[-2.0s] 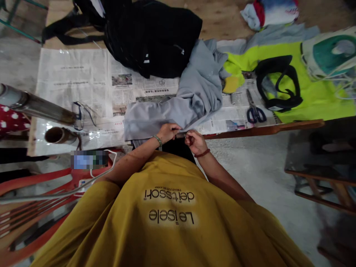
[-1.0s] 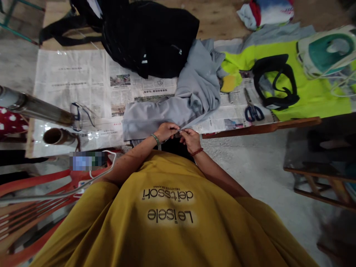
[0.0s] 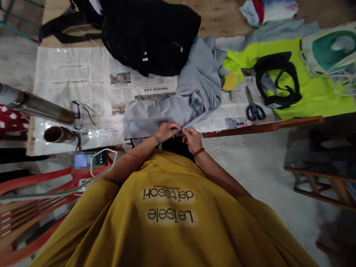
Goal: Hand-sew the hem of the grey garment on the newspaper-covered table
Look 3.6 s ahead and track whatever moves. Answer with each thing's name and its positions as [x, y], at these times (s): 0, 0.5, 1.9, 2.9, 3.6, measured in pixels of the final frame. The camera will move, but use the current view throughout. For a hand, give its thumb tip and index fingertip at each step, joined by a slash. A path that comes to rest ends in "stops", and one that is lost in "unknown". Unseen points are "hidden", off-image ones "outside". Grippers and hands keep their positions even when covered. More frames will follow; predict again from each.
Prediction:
left hand: [177, 131]/[180, 130] [176, 135]/[179, 139] [178, 125]/[183, 125] [182, 124]/[178, 125] [183, 130]/[180, 129]
right hand: [181, 128]/[184, 133] [185, 135]/[185, 138] [186, 124]/[191, 127] [185, 135]/[185, 139] [253, 103]/[250, 106]

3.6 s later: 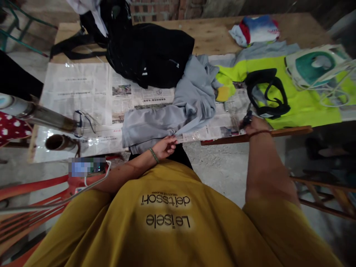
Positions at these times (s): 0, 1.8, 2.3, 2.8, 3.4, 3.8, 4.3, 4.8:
blue-handled scissors: [248, 116] [194, 142] [217, 131] [241, 119] stops
left hand: [179, 138]/[176, 138] [176, 157]/[175, 162] [178, 160]/[186, 158] [140, 143]/[144, 140] [136, 139]/[138, 140] [139, 140]/[140, 141] [134, 131]/[133, 133] [134, 130]/[133, 134]
right hand: [244, 114]/[241, 116] [196, 142]/[189, 141] unknown

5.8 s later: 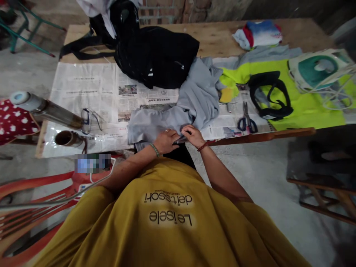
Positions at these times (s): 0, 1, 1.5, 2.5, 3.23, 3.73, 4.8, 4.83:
left hand: [176, 143]/[178, 140] [171, 133]/[175, 133] [174, 134]/[174, 136] [158, 130]/[160, 129] [164, 131]/[164, 125] [146, 124]/[148, 124] [154, 130]/[151, 124] [155, 133]/[152, 125]
right hand: [181, 132]/[181, 134] [176, 134]/[175, 133] [177, 135]/[175, 134] [182, 131]/[180, 130] [173, 120]/[176, 130] [178, 110]/[185, 123] unknown

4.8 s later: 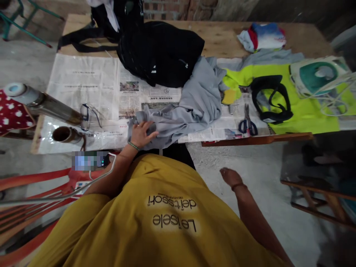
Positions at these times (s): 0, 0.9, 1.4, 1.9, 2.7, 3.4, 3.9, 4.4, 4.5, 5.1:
left hand: [156, 132]/[152, 124] [136, 108]/[133, 100] [144, 137]/[143, 131] [145, 132]/[146, 128] [134, 119]/[135, 121] [132, 120]/[134, 121] [132, 120]/[134, 121] [135, 121]/[136, 121] [136, 122]/[135, 118] [177, 125]/[178, 124]
right hand: [217, 163]/[218, 165] [214, 95]/[212, 89] [190, 129]/[188, 127] [197, 114]/[194, 114] [197, 109]/[199, 114] [181, 116]/[180, 116] [182, 115]/[182, 118] [187, 116]/[186, 119] [202, 114]/[199, 113] [242, 130]/[250, 126]

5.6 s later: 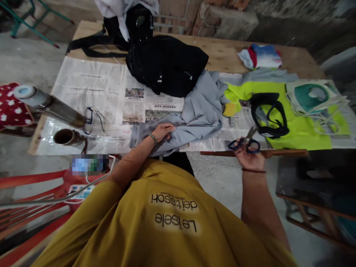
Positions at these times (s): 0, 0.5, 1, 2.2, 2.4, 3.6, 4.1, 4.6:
blue-handled scissors: [246, 142] [190, 155] [194, 143] [186, 129] [186, 129] [186, 129] [186, 129] hidden
left hand: [178, 128]/[173, 130] [175, 130]/[174, 131] [175, 131]/[174, 132] [176, 135]/[176, 135] [176, 135]/[176, 136] [176, 130]/[178, 131] [179, 115]/[178, 119] [168, 113]/[170, 113]
right hand: [248, 143]/[237, 141] [187, 159]/[189, 152] [189, 144]/[194, 137] [178, 135]/[177, 136] [178, 135]/[177, 136] [188, 124]/[188, 125] [193, 120]/[191, 116] unknown

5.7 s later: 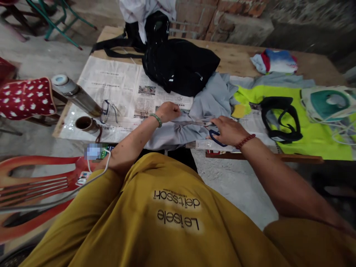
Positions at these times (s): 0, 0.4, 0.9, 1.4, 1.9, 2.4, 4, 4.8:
blue-handled scissors: [210, 128] [204, 118] [206, 118] [212, 127] [212, 127] [212, 127] [208, 126] [259, 131]
left hand: [178, 114]/[177, 117] [173, 105]/[172, 109] unknown
right hand: [207, 136]/[207, 123] [201, 124]/[205, 119] [202, 126]/[201, 124] [183, 126]/[182, 128] [194, 123]/[192, 121] [191, 131]/[188, 124] [209, 132]/[211, 126] [253, 133]/[252, 130]

